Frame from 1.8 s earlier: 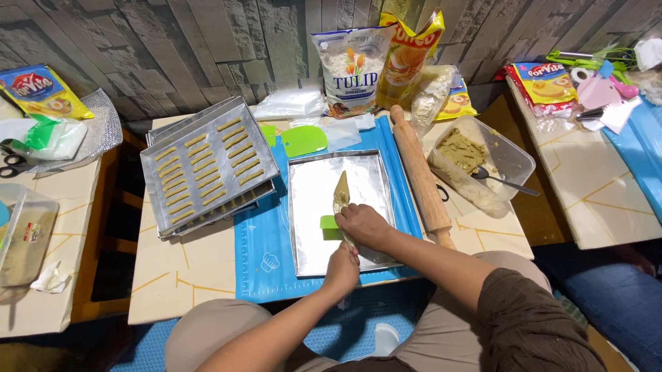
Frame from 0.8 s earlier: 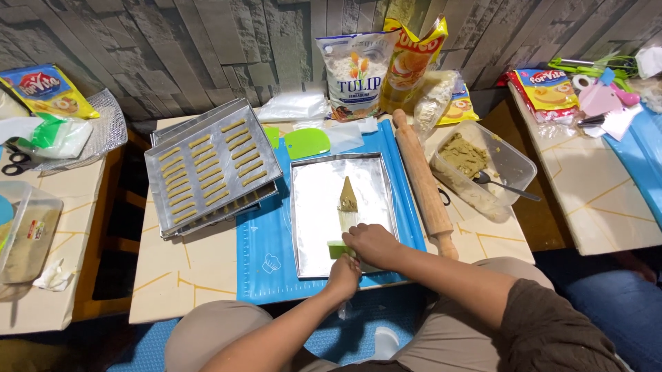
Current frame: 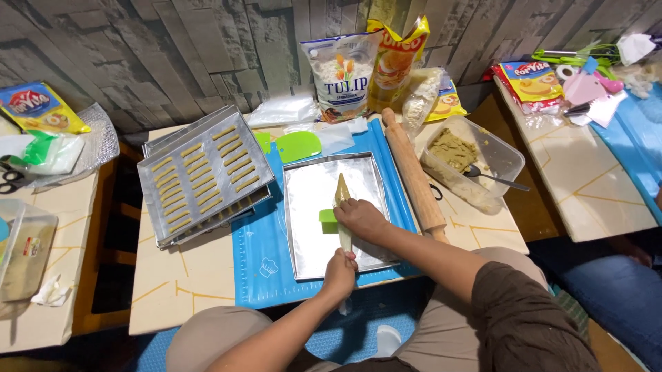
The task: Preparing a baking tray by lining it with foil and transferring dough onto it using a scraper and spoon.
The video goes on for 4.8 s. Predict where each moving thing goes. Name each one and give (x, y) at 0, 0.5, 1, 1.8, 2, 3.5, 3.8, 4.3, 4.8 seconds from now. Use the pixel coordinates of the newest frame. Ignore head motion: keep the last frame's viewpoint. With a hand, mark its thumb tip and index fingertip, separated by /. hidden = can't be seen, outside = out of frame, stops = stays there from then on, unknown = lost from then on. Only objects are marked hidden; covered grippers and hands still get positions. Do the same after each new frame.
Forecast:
clear plastic piping bag: (342, 202) (339, 210) (341, 206) (341, 205) (342, 217) (338, 202) (348, 193) (346, 185) (348, 182)
green straight-edged dough scraper: (329, 217) (336, 245) (332, 215) (331, 214) (338, 212) (388, 172) (411, 170) stops
left hand: (345, 257)/(354, 261) (344, 258)/(352, 265) (347, 257)/(354, 262) (348, 254)/(355, 258) (343, 249)/(351, 253) (334, 210)/(334, 201) (344, 193)/(335, 179) (345, 189)/(334, 181) (352, 190)/(352, 194)
right hand: (342, 215)/(343, 216) (349, 249)/(351, 245) (343, 218)/(345, 216) (344, 213)/(345, 213) (352, 210)/(352, 210) (386, 168)/(386, 145) (366, 206)/(357, 187) (370, 195)/(367, 178) (367, 176)/(364, 179)

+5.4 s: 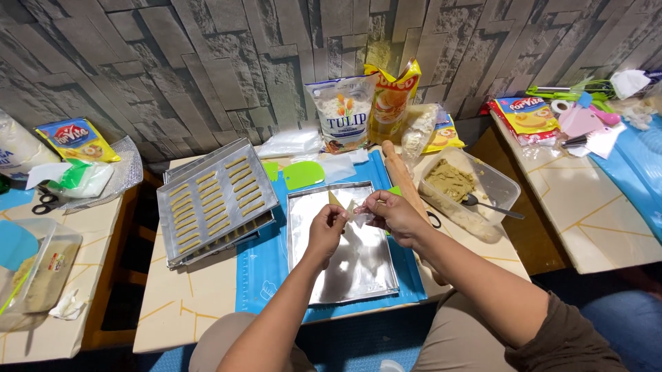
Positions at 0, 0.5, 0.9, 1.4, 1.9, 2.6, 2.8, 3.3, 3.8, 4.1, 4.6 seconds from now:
clear plastic piping bag: (348, 211) (349, 213) (354, 211) (346, 213) (348, 222) (347, 221) (340, 218) (341, 219) (358, 218) (347, 199) (362, 218)
left hand: (345, 212)/(345, 215) (362, 227)/(352, 215) (347, 218)/(345, 217) (311, 204)/(311, 206) (312, 202)/(319, 206) (317, 199)/(318, 203) (306, 196)/(307, 200) (309, 197)/(312, 201) (336, 211)/(343, 211) (313, 185)/(326, 179) (332, 205)/(345, 198)
right hand: (366, 198)/(366, 203) (367, 201)/(369, 203) (377, 198)/(376, 199) (365, 198)/(365, 197) (367, 201)/(365, 204) (376, 189)/(376, 194) (363, 195)/(362, 207) (372, 191)/(370, 194) (382, 187)/(382, 188) (375, 165)/(377, 169) (431, 177)/(435, 178)

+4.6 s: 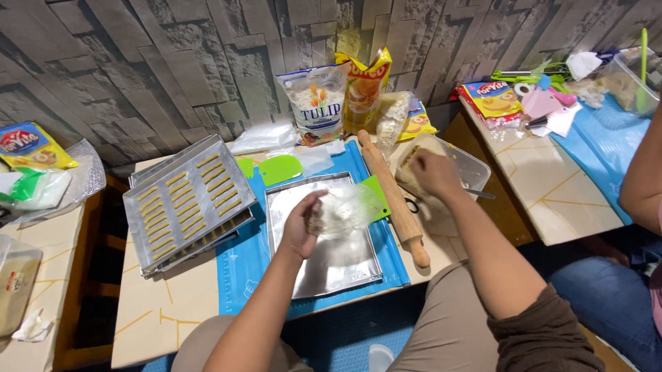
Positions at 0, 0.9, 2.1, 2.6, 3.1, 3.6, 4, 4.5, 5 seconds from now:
clear plastic piping bag: (344, 209) (299, 197) (297, 193) (299, 201) (304, 202) stops
clear plastic tub of dough: (450, 174) (444, 177) (334, 255) stops
metal spoon: (478, 193) (462, 191) (365, 249) (347, 248) (342, 228) (348, 251) (326, 253) (315, 263) (319, 261)
left hand: (313, 198)/(325, 190) (266, 186)/(276, 178) (264, 184)/(274, 176) (271, 195)/(277, 188) (276, 203)/(283, 195) (277, 205)/(285, 197) (279, 204)/(286, 196) (278, 207)/(285, 199) (283, 207)/(290, 200)
right hand: (409, 164)/(412, 164) (473, 178)/(477, 182) (374, 223)/(359, 208) (361, 244)/(362, 233) (362, 218)/(362, 223) (369, 239)/(370, 248) (350, 245)/(350, 251) (334, 263)/(336, 266) (324, 264)/(333, 266)

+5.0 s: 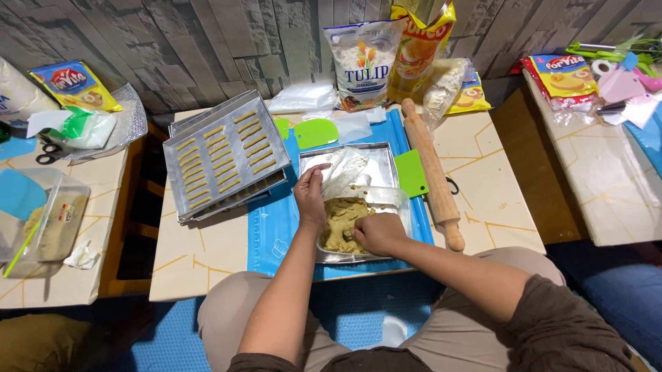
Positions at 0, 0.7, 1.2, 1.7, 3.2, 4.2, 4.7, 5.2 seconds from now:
clear plastic piping bag: (342, 172) (342, 173) (338, 168) (340, 168) (344, 167) (336, 166) (333, 135) (357, 122)
metal spoon: (356, 229) (360, 223) (377, 199) (362, 156) (356, 163) (368, 140) (408, 90) (439, 66)
left hand: (319, 171)/(327, 164) (316, 170)/(325, 164) (306, 160)/(319, 157) (309, 151)/(320, 144) (314, 162)/(321, 165) (300, 149)/(304, 156) (281, 132)/(289, 138) (314, 111)/(313, 112)
right hand: (354, 232)/(362, 236) (358, 224)/(366, 227) (386, 195)/(390, 196) (377, 165)/(370, 161) (382, 179)/(376, 175) (362, 167)/(368, 167) (381, 126)/(381, 120) (403, 107)/(403, 101)

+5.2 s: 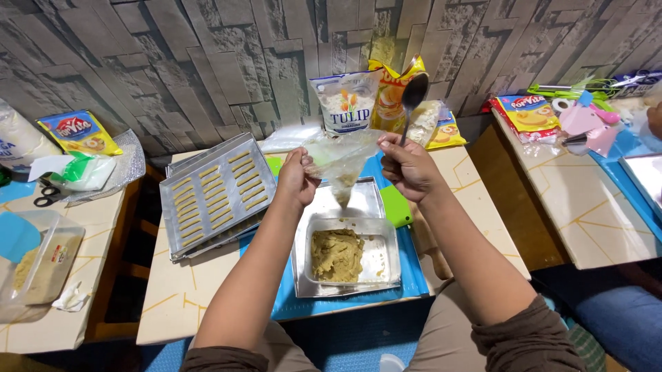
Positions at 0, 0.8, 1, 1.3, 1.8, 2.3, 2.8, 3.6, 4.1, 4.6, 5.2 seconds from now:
clear plastic piping bag: (341, 160) (335, 157) (331, 161) (343, 201) (352, 215) (354, 219) (355, 220) (353, 218) (351, 216) (348, 212) (345, 205)
metal spoon: (409, 112) (405, 119) (396, 128) (382, 161) (360, 220) (372, 250) (362, 260) (351, 258) (351, 256) (360, 246) (369, 227)
left hand: (302, 151)/(301, 152) (289, 136)/(297, 138) (285, 138)/(294, 144) (301, 197)/(310, 202) (308, 200)/(319, 208) (313, 207)/(321, 215) (313, 209)/(321, 216) (308, 207)/(317, 213) (305, 205)/(314, 210) (300, 205)/(312, 209) (314, 215)/(305, 196)
right hand: (380, 146)/(380, 141) (378, 148)/(379, 142) (371, 156)/(374, 152) (379, 186)/(378, 185) (385, 230)/(377, 237) (388, 248)/(389, 254) (375, 264)/(375, 264) (352, 261)/(357, 264) (354, 258)/(358, 259) (364, 245)/(366, 246) (377, 229)/(377, 231)

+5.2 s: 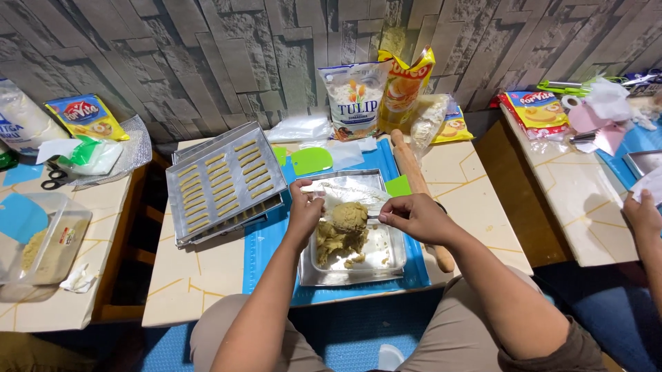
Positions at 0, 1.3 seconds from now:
metal spoon: (373, 216) (364, 192)
left hand: (318, 203)/(309, 185) (321, 208)/(329, 173)
right hand: (382, 217)/(381, 220) (377, 199)/(371, 197)

